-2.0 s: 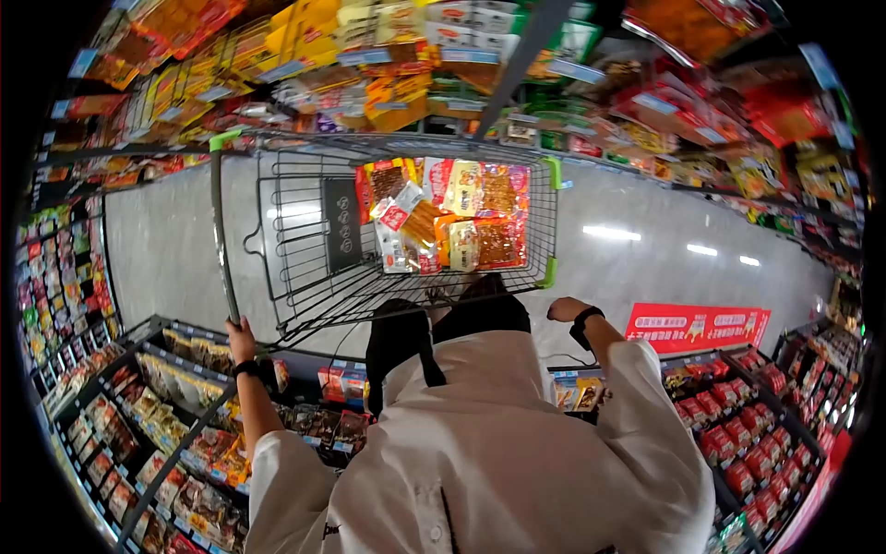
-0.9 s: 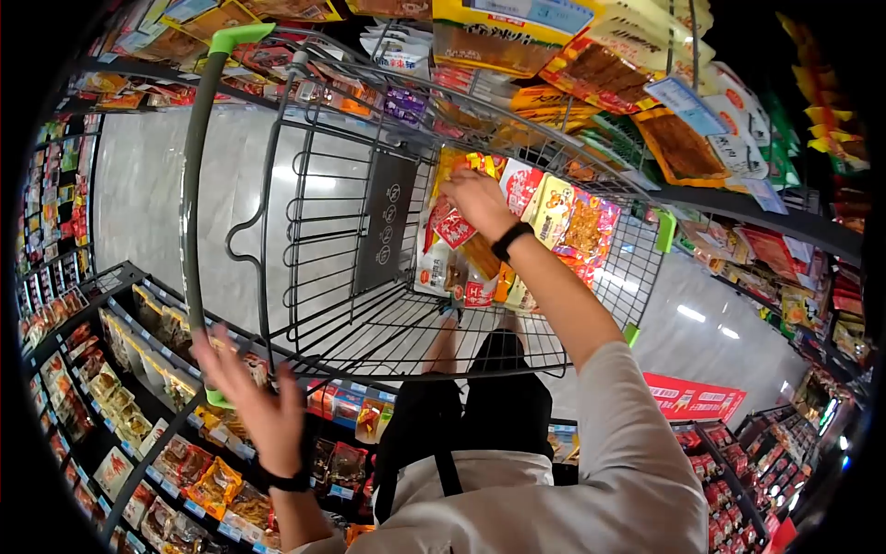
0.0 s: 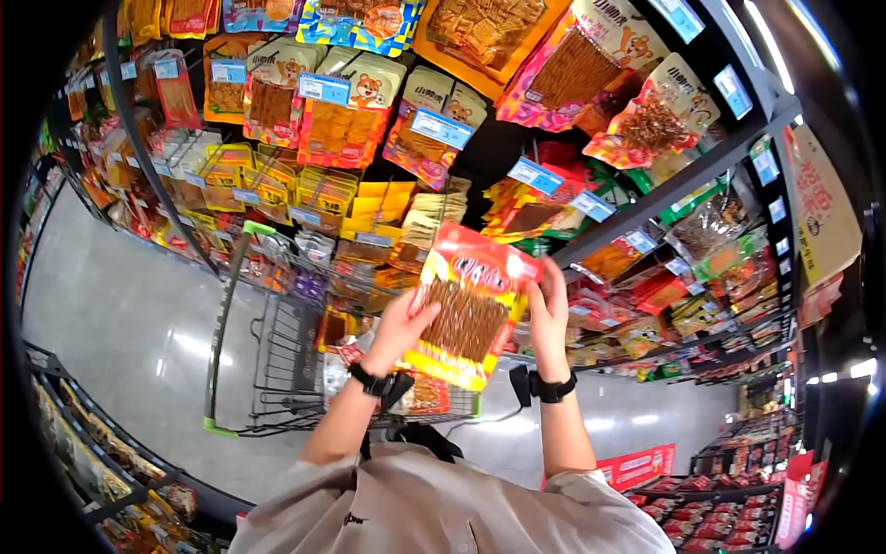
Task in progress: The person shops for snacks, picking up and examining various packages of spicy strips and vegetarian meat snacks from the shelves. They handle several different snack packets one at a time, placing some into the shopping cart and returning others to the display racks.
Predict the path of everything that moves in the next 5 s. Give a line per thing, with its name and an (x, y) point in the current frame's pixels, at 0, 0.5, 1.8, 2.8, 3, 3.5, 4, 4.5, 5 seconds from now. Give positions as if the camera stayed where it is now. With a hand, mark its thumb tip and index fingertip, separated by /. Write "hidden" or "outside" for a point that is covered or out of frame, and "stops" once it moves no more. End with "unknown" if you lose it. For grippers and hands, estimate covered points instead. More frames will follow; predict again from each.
red and yellow spicy strip packet: (467, 307) (537, 241) (548, 226) (535, 211) (535, 211) (535, 211) (535, 211) hidden hidden
red and yellow spicy strip packet: (336, 330) (336, 330) (336, 330) (337, 323) (338, 325) (405, 299) (510, 253) (539, 223) (535, 218)
left hand: (438, 308)/(437, 294) (516, 240)/(510, 235) (523, 239)/(515, 231) (322, 345)/(323, 339) (328, 340)/(327, 335) (385, 330)/(392, 319) (494, 236)/(485, 239) (533, 198)/(525, 200) (530, 198)/(522, 194)
right hand: (531, 282)/(541, 260) (538, 257)/(557, 221) (543, 234)/(561, 200) (378, 356)/(371, 352) (378, 361)/(371, 357) (405, 320)/(428, 277) (553, 245)/(560, 239) (560, 251)/(555, 238) (545, 231)/(562, 203)

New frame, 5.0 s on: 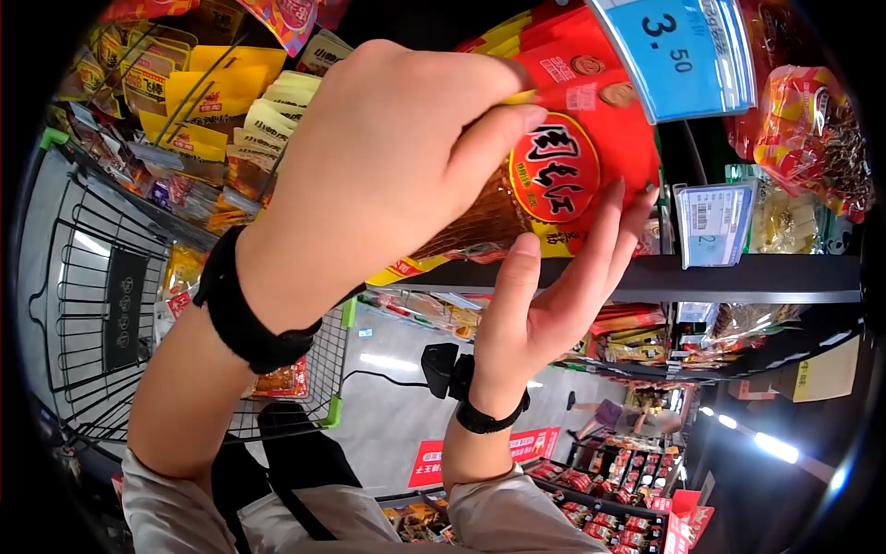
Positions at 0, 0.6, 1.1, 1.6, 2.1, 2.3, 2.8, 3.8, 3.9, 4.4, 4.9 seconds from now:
wire shopping cart with green corners: (159, 312) (159, 312) (159, 312) (141, 302) (131, 300) (127, 294) (113, 300) (106, 298) stops
red and yellow spicy strip packet: (512, 187) (517, 182) (454, 106) (474, 54) (531, 155) stops
purple and cream tiger snack packet: (256, 359) (256, 359) (256, 359) (256, 359) (256, 359) (256, 359) (203, 364) (198, 368) (195, 360) (213, 360) (214, 342)
left hand: (525, 119)/(500, 98) (534, 124)/(515, 95) (128, 180)/(141, 175) unknown
right hand: (529, 237)/(616, 178) (529, 237)/(625, 178) (457, 33)/(562, 15) (438, 30)/outside (230, 431)/(229, 412) (235, 466)/(233, 453) (201, 383)/(204, 380) (184, 349)/(190, 345) (199, 334)/(202, 338) (229, 323)/(222, 329) (175, 383)/(174, 375)

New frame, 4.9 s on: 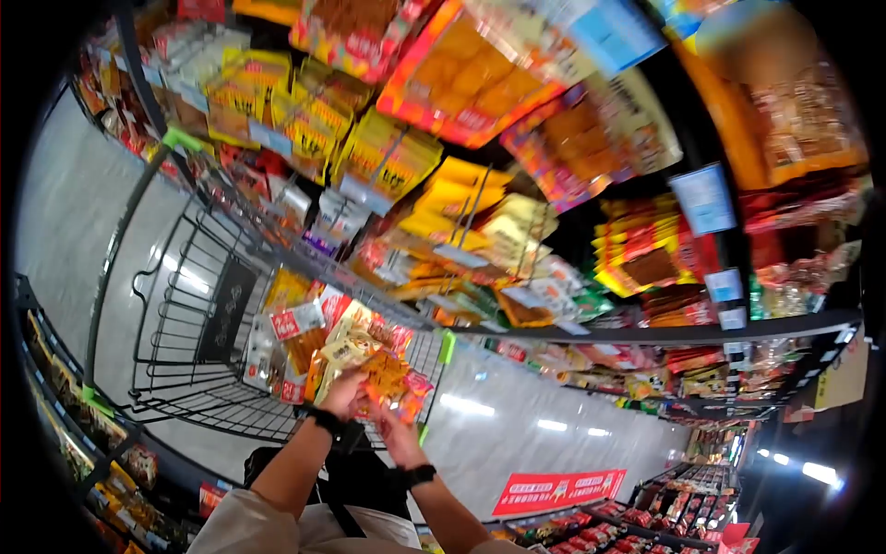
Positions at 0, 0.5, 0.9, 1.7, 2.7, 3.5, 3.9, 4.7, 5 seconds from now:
purple and cream tiger snack packet: (377, 375) (391, 360) (366, 360) (565, 215) (580, 163) (582, 132) stops
purple and cream tiger snack packet: (393, 389) (424, 394) (460, 398) (591, 273) (591, 184) hidden hidden hidden hidden
purple and cream tiger snack packet: hidden hidden hidden hidden hidden (352, 374) (356, 372) (394, 382) (544, 274)
left hand: (364, 374)/(369, 371) (347, 417)/(353, 384) (337, 383)/(339, 366) (557, 244)/(541, 221) (511, 240)/(512, 230) (326, 367)/(326, 368) (324, 384)/(324, 382) (362, 394)/(357, 381) (503, 298)/(490, 274)
right hand: (387, 407)/(382, 401) (480, 423)/(462, 406) (485, 426)/(484, 413) (621, 330)/(646, 278) (597, 165)/(635, 122) (356, 355)/(361, 341) (366, 355)/(395, 349) (449, 378)/(461, 352) (597, 331)/(629, 291)

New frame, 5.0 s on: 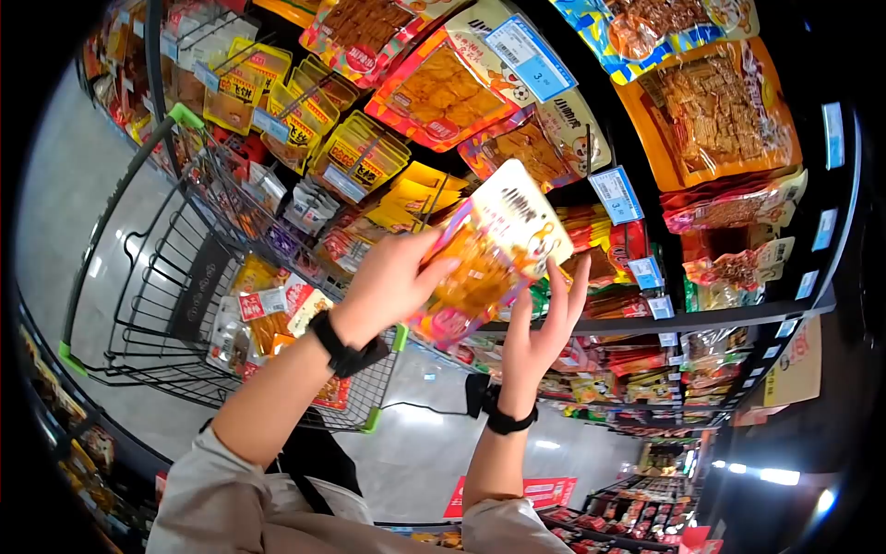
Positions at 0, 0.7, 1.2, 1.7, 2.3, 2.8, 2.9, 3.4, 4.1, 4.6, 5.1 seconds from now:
purple and cream tiger snack packet: (487, 256) (528, 219) (521, 164) stops
orange-red and cream tiger snack packet: hidden hidden hidden (311, 355) (299, 369) (297, 367) (294, 366) (343, 267) (445, 117) (452, 127) (455, 98)
left hand: (452, 262)/(444, 246) (510, 213)/(501, 200) (445, 228)/(449, 222) (277, 342)/(277, 349) (275, 380)/(275, 373) (272, 366)/(274, 367) (270, 353)/(270, 360) (305, 266)/(306, 250) (426, 65)/(422, 59) (430, 64)/(426, 59) (262, 231)/(271, 228)
right hand: (527, 292)/(551, 261) (550, 223)/(582, 189) (546, 161)/(571, 137) (344, 318)/(340, 306) (305, 367)/(307, 348) (309, 372)/(310, 365) (305, 364)/(304, 358) (395, 255)/(393, 253) (480, 135)/(485, 87) (476, 116)/(482, 71) (474, 77)/(506, 43)

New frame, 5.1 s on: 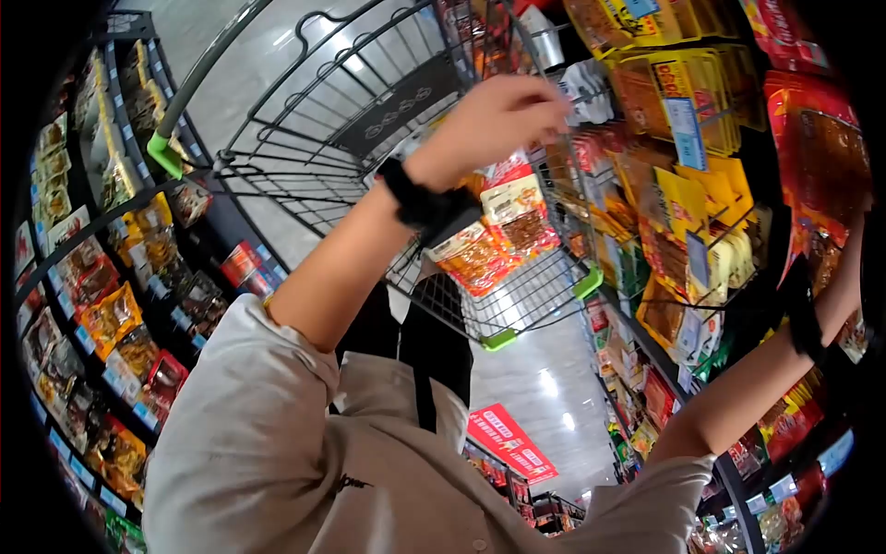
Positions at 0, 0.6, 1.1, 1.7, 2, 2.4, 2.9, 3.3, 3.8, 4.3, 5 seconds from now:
wire shopping cart with green corners: (408, 159) (408, 159) (408, 159) (408, 159) (408, 159) (408, 159) (408, 159) (420, 163) (397, 146) (360, 84) (371, 41)
orange-red and cream tiger snack packet: (820, 152) (836, 159) (848, 165) (848, 165) (848, 165) hidden hidden hidden hidden hidden hidden
orange-red and cream tiger snack packet: (473, 256) (461, 252) (468, 237) (818, 259) (841, 246) (840, 203) (827, 162) (828, 181) stops
checkered tiger packet of brown snacks: (521, 217) (521, 217) (521, 217) (521, 217) (521, 217) (521, 217) (521, 217) (521, 217) (521, 217) (478, 170) (466, 148)
left hand: (560, 112)/(568, 114) (442, 229)/(438, 230) (449, 220)/(446, 201) unknown

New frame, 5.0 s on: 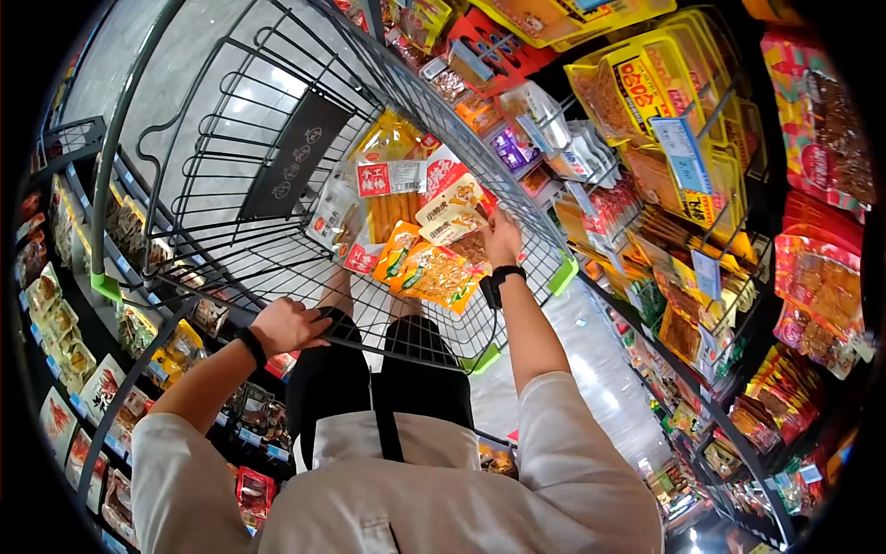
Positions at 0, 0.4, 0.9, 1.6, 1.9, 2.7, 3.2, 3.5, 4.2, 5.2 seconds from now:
wire shopping cart with green corners: (339, 194) (309, 191) stops
checkered tiger packet of brown snacks: (464, 222) (466, 277) (816, 275) (857, 293) (859, 296) (859, 215) hidden hidden hidden hidden
checkered tiger packet of brown snacks: hidden hidden (466, 213) (466, 213) (466, 213) (466, 213) (466, 213) (461, 209) (557, 295) (846, 280)
left hand: (323, 346)/(326, 321) (393, 341)/(387, 275) unknown
right hand: (481, 225)/(491, 222) (512, 301)/(515, 283) unknown

